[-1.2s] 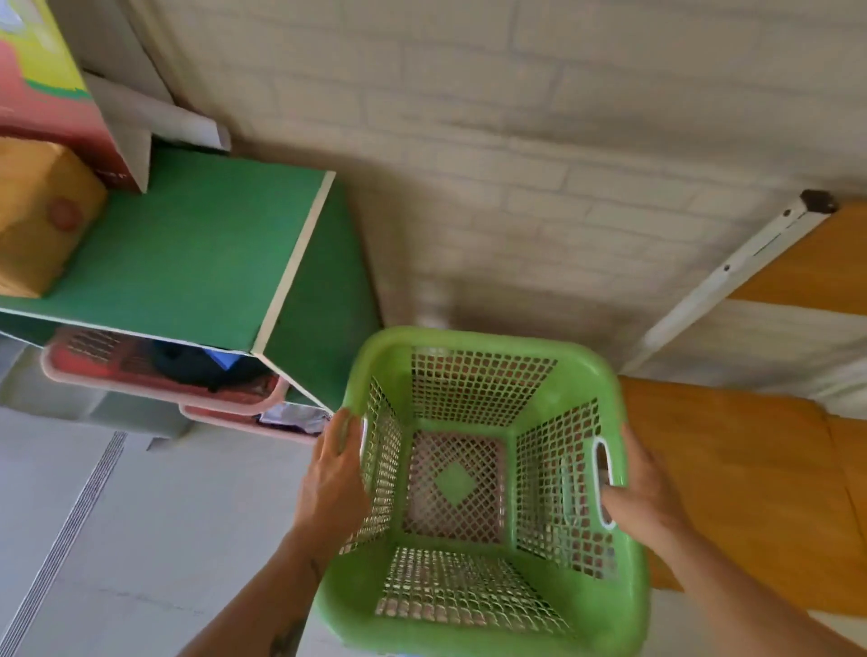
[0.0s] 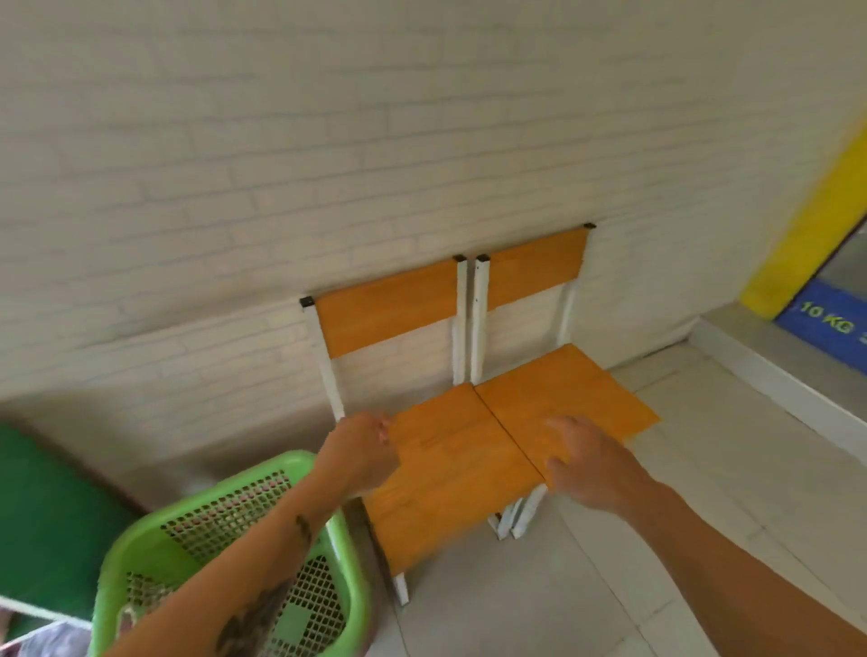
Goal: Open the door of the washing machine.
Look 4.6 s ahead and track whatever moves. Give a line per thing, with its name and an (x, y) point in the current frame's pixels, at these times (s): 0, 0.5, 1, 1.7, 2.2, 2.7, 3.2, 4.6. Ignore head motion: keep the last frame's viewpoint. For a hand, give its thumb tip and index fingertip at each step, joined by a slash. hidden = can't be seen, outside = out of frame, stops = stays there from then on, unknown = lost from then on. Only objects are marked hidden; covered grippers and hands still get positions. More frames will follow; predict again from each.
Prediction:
left hand: (384, 439)/(395, 421) (750, 362)/(754, 354) outside outside outside outside outside outside
right hand: (551, 453)/(545, 414) outside outside outside outside outside outside outside

